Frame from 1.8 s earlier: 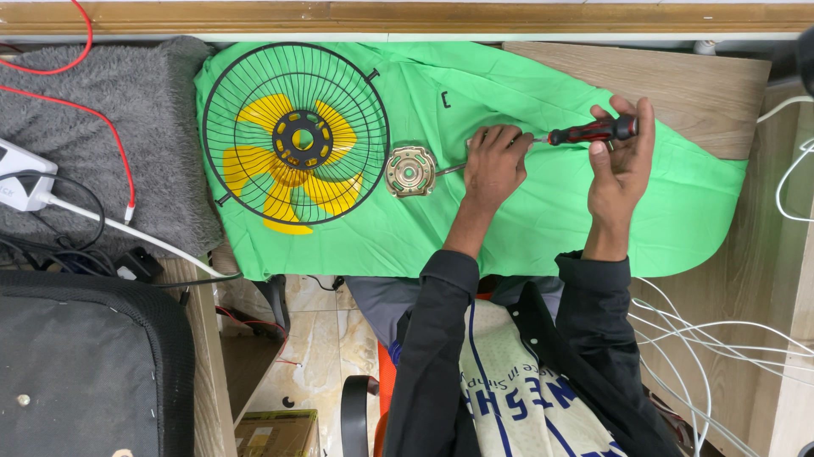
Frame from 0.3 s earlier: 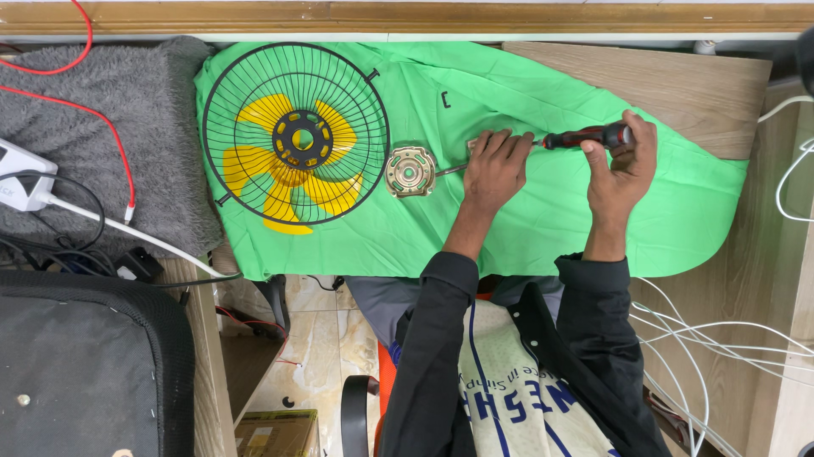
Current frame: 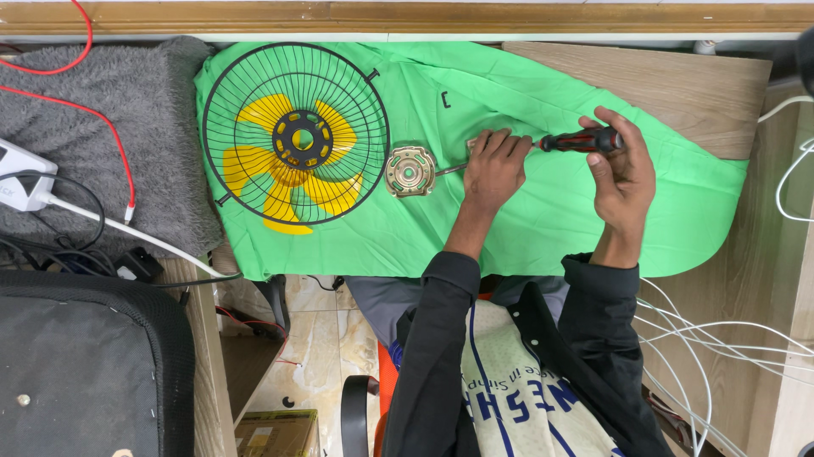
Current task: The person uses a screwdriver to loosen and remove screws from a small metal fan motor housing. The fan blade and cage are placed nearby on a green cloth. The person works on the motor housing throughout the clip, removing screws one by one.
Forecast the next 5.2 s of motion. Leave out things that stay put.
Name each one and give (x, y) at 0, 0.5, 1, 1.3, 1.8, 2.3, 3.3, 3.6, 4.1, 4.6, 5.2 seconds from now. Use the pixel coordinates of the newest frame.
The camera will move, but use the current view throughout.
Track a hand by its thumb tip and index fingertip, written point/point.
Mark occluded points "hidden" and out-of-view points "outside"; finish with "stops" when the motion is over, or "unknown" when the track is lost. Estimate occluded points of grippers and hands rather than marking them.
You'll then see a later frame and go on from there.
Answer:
right hand: (589, 160)/(610, 127) (591, 153)/(632, 122) (581, 143)/(605, 116) (579, 145)/(610, 117) (590, 152)/(619, 121) (590, 152)/(619, 122) (592, 143)/(626, 112) (592, 139)/(629, 116) (597, 134)/(637, 108) (592, 140)/(633, 111) (589, 143)/(625, 119)

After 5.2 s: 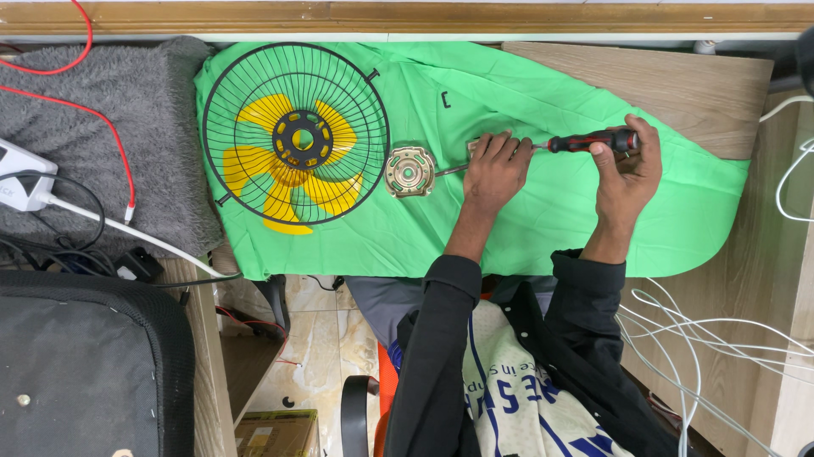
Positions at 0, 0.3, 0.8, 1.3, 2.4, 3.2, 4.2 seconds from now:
right hand: (590, 143)/(626, 120) (597, 150)/(633, 113) (586, 152)/(632, 112) (582, 156)/(631, 114) (592, 150)/(637, 108) (600, 158)/(638, 118) (590, 158)/(627, 119)

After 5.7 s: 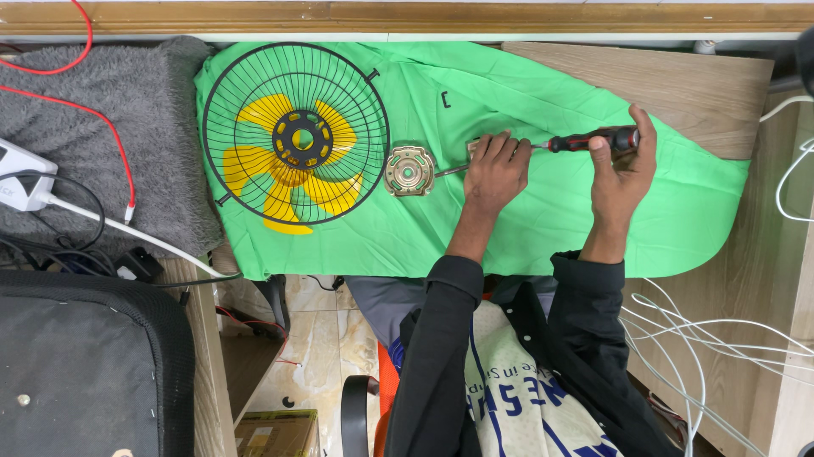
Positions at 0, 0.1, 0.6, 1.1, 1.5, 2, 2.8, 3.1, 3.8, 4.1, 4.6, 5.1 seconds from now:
left hand: (527, 151)/(523, 142) (527, 151)/(524, 142) (519, 156)/(525, 141) (529, 153)/(525, 144) (529, 152)/(524, 143) (520, 157)/(525, 143) (517, 158)/(520, 145) (523, 155)/(519, 146) (507, 162)/(479, 121) (507, 161)/(493, 131) (514, 154)/(501, 127) (516, 158)/(516, 139)
right hand: (593, 138)/(634, 103) (590, 149)/(637, 108) (589, 158)/(627, 117) (595, 151)/(617, 135) (597, 144)/(617, 130) (596, 138)/(615, 127) (588, 149)/(617, 125) (580, 158)/(614, 130) (585, 138)/(624, 119) (603, 142)/(619, 125) (607, 143)/(616, 129) (600, 134)/(632, 120)

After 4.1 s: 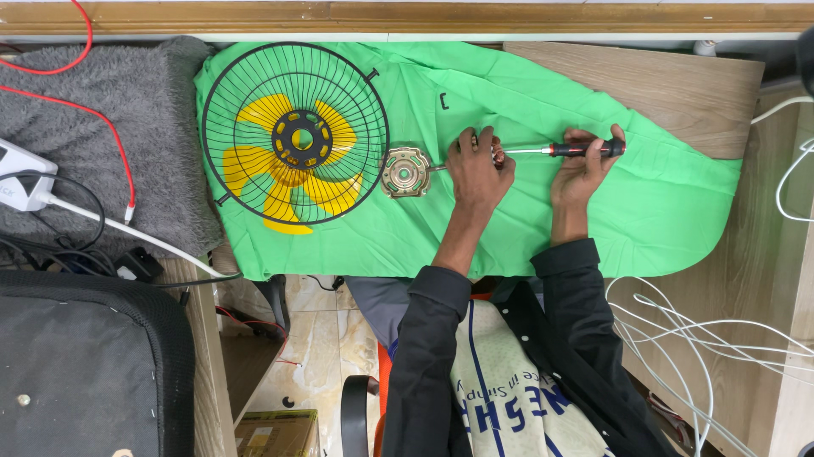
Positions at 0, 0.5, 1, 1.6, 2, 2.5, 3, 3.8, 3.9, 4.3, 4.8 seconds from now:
left hand: (505, 160)/(490, 129) (512, 152)/(499, 126) (514, 156)/(514, 137) (518, 149)/(516, 139) stops
right hand: (601, 140)/(616, 124) (605, 141)/(614, 127) (597, 132)/(630, 118) (576, 135)/(620, 102) (586, 142)/(619, 107) (577, 142)/(618, 112) (587, 144)/(621, 109) (589, 136)/(620, 110) (589, 155)/(624, 122) (574, 148)/(621, 113) (575, 150)/(620, 114)

